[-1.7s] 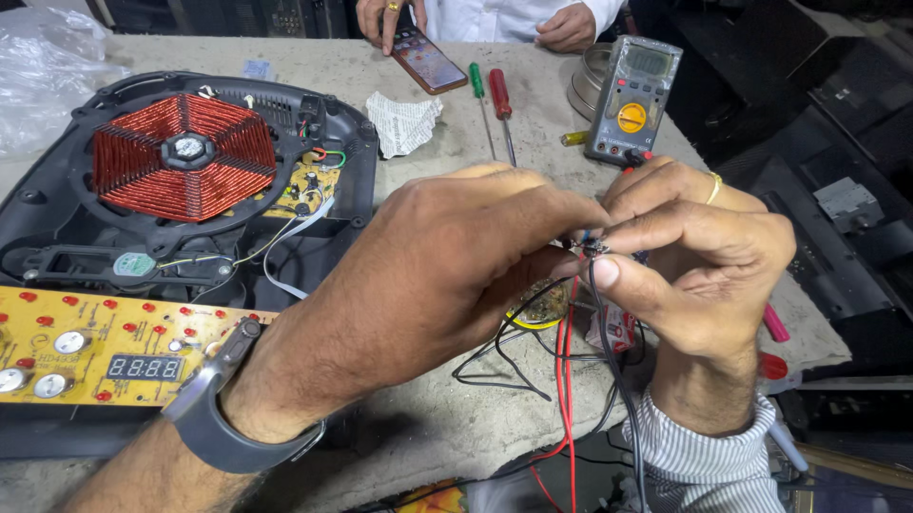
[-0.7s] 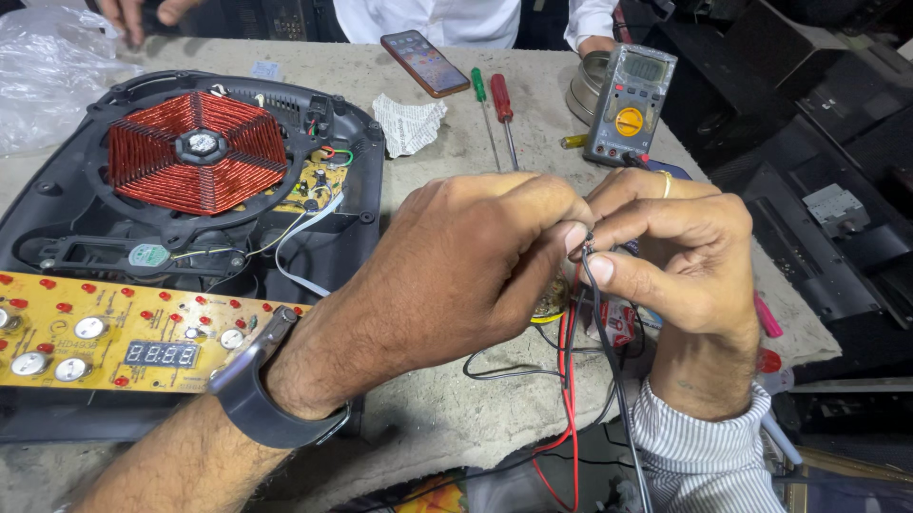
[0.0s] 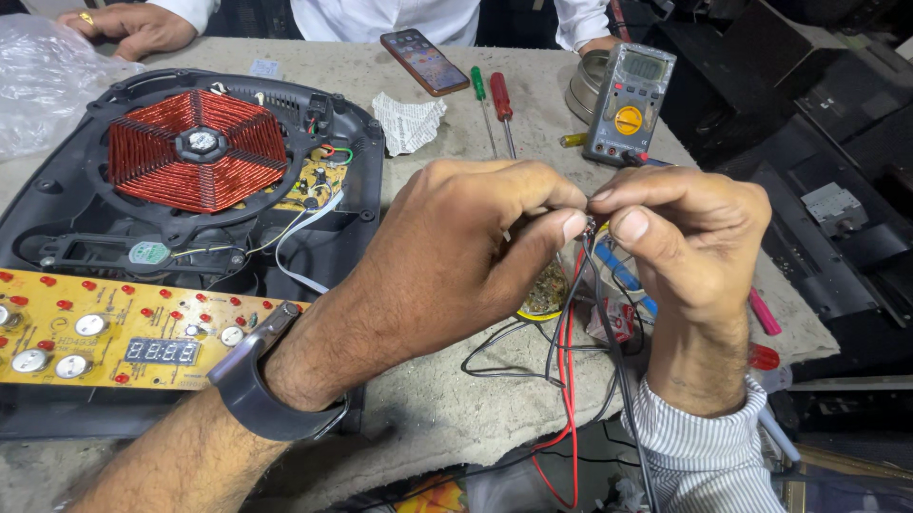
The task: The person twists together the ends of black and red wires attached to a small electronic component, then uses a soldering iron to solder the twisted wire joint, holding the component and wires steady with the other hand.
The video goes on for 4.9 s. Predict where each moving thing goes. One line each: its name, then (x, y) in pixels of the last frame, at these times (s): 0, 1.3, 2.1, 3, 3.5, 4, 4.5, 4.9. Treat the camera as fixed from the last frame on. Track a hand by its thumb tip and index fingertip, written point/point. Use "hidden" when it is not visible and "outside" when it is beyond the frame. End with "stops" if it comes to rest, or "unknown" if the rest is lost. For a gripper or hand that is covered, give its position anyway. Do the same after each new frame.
small electronic component with black and red wires: (589, 228) (621, 258) (611, 230) (600, 228) (590, 228) (583, 233) (585, 226) (584, 220)
left hand: (581, 227)/(576, 211) (577, 303)/(602, 283) (568, 298)/(589, 267) (561, 267)/(602, 234) (588, 260)/(560, 209) (569, 251)/(545, 230) (582, 250)/(557, 223) (572, 244)/(557, 211)
right hand: (627, 217)/(619, 195) (630, 265)/(595, 239) (635, 242)/(606, 229) (627, 233)/(594, 217) (617, 235)/(609, 217) (597, 237)/(591, 226) (594, 227)/(595, 222) (593, 221)/(594, 216)

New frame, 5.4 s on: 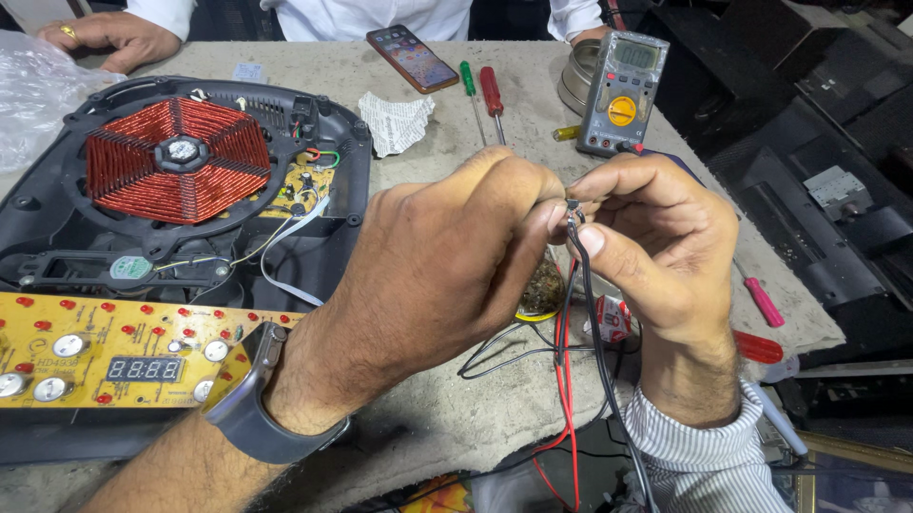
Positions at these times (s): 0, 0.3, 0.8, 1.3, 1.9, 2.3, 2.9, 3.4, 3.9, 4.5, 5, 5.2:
small electronic component with black and red wires: (572, 214) (566, 212) (578, 215) (584, 223) (597, 229) (603, 221) (594, 224) (589, 221) (580, 223) stops
left hand: (562, 221)/(539, 206) (547, 211)/(536, 193) (557, 217)/(539, 198) (568, 237)/(552, 194) (570, 244)/(556, 208) (646, 328)/(589, 267) (565, 264)/(533, 298) (554, 261)/(530, 287) (554, 270)/(528, 302) (553, 287)/(533, 292) (559, 286)/(530, 285) (560, 288)/(539, 278)
right hand: (584, 231)/(589, 198) (583, 225)/(587, 190) (618, 197)/(597, 180) (617, 212)/(595, 203) (615, 225)/(601, 209) (616, 208)/(613, 192) (620, 215)/(600, 210) (621, 216)/(597, 211) (615, 210)/(588, 219) (601, 217)/(584, 221) (603, 214)/(580, 211) (601, 211)/(578, 223)

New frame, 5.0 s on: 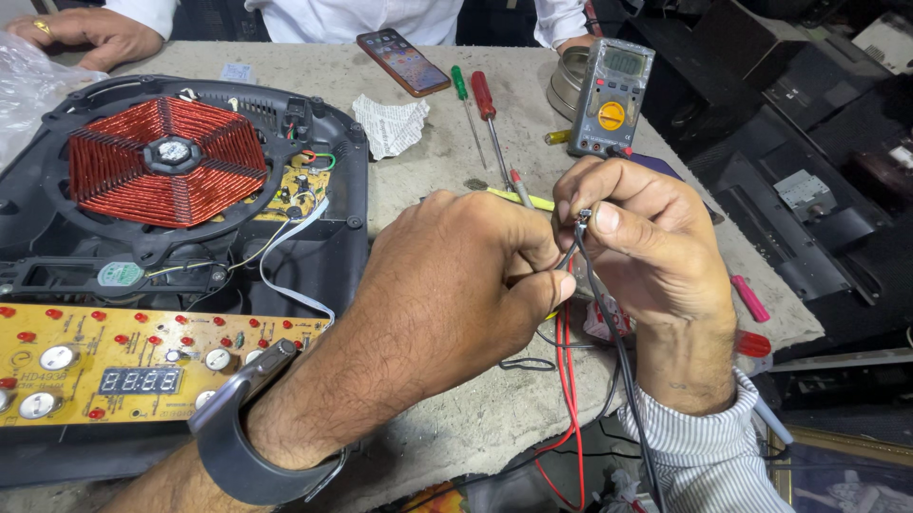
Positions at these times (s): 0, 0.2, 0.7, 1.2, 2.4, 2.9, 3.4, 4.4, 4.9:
small electronic component with black and red wires: (582, 222) (582, 221) (592, 221) (595, 246) (624, 285) (614, 278) (617, 281) (624, 284) (629, 279)
soldering iron with pale blue handle: (772, 420) (772, 420) (772, 420) (772, 420) (756, 390) outside (822, 381) (836, 366) (868, 352)
left hand: (569, 286)/(539, 286) (569, 288)/(548, 279) (584, 253)/(576, 270) (591, 270)/(583, 288) (609, 313)/(605, 313) (605, 312)/(605, 315) (602, 306)/(584, 309) (598, 306)/(585, 306) (616, 294)/(604, 293)
right hand: (608, 215)/(584, 212) (607, 211)/(582, 223) (620, 215)/(594, 207) (726, 228)/(695, 202) (804, 401)/(754, 380) outside outside/(878, 417) outside/(874, 402) outside/(867, 365)

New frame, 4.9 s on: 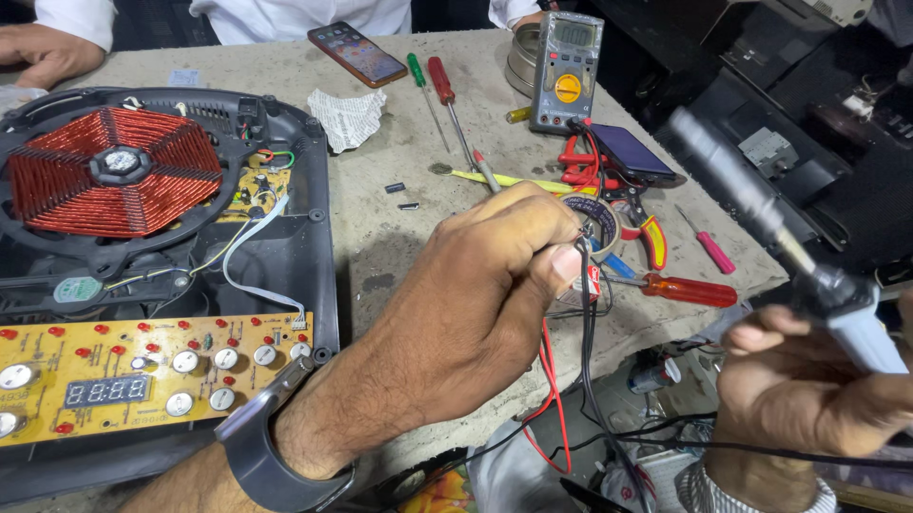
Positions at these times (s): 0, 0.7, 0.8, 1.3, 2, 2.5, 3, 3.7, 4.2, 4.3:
small electronic component with black and red wires: (582, 237) (594, 259) (594, 255) (591, 253) (587, 258) (570, 254) (570, 234) stops
soldering iron with pale blue handle: (820, 285) (694, 143) (712, 137) (748, 151) (740, 153) (780, 193) (765, 357) (745, 372) (740, 369) (739, 367)
left hand: (570, 252)/(561, 253) (577, 278)/(563, 280) (580, 273)/(570, 276) (586, 278)/(579, 268) (570, 282)/(576, 285) (555, 271)/(558, 280) (557, 257)/(567, 250) (557, 260)/(559, 251) (554, 262)/(561, 246) (562, 260)/(565, 249)
right hand: (900, 372)/(824, 299) (606, 255)/(723, 173) (611, 254)/(740, 176) (609, 251)/(752, 209) (614, 256)/(761, 200) (676, 296)/(793, 258) (841, 435)/(828, 364) (793, 438)/(770, 403) (782, 432)/(792, 392) (787, 430)/(790, 395)

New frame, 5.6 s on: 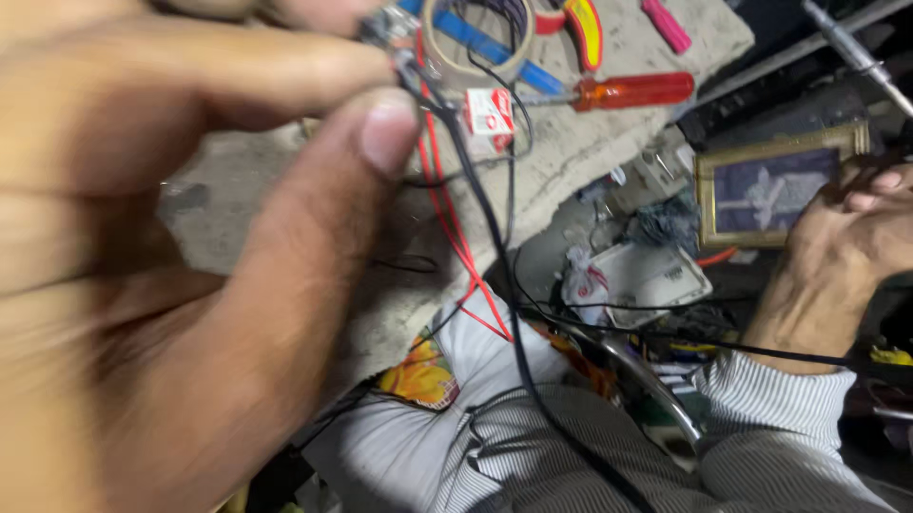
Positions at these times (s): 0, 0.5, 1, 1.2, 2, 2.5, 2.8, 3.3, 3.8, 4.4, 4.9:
small electronic component with black and red wires: (397, 40) (463, 126) (488, 139) (506, 149) (507, 151) (490, 150) (493, 167) (473, 151) (479, 159) (488, 166) (503, 183)
soldering iron with pale blue handle: (877, 74) (726, 153) (692, 163) (756, 244) (756, 244) (756, 244) (756, 244) (756, 244) (756, 244) (756, 244) hidden
left hand: (382, 174)/(366, 140) (444, 168)/(440, 137) (465, 199)/(462, 174) (488, 204)/(477, 183) (489, 231)/(479, 186) (451, 184)/(456, 158) (433, 221)/(471, 154) (436, 160)/(436, 141) (444, 175)/(445, 153) (444, 176)/(446, 152) (457, 218)/(475, 183)
right hand: outside/(892, 195) (769, 142)/(744, 154) (662, 163)/(651, 191) (768, 97)/(739, 123) (543, 120)/(525, 132) (531, 122)/(513, 139) (522, 138)/(478, 157) (507, 133)/(481, 145) (503, 189)/(485, 187) (531, 194)/(505, 194) (546, 160)/(520, 163)

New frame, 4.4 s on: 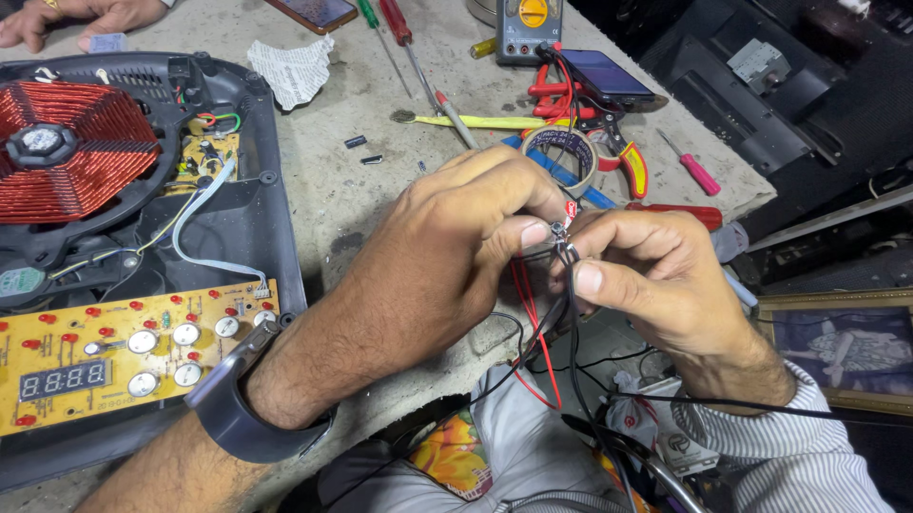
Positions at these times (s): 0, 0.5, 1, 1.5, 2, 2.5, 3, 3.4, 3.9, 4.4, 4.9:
small electronic component with black and red wires: (561, 237) (571, 247) (577, 253) (581, 266) (589, 268) (578, 270) (586, 280) (591, 273) (587, 276) (585, 261) (603, 259)
left hand: (537, 230)/(540, 218) (544, 254)/(560, 231) (542, 262)/(570, 222) (564, 272)/(572, 245) (564, 279)/(587, 254) (567, 268)/(572, 254) (569, 263)/(583, 241) (580, 288)/(604, 204) (576, 270)/(581, 201) (576, 270)/(563, 262) (571, 259)/(555, 251)
right hand: (588, 265)/(567, 266) (601, 243)/(581, 244) (604, 245)/(589, 246) (604, 272)/(601, 266) (635, 265)/(606, 255) (575, 287)/(609, 261) (600, 284)/(617, 260) (601, 284)/(624, 266) (597, 292)/(605, 268) (594, 279)/(596, 255) (608, 273)/(618, 252)

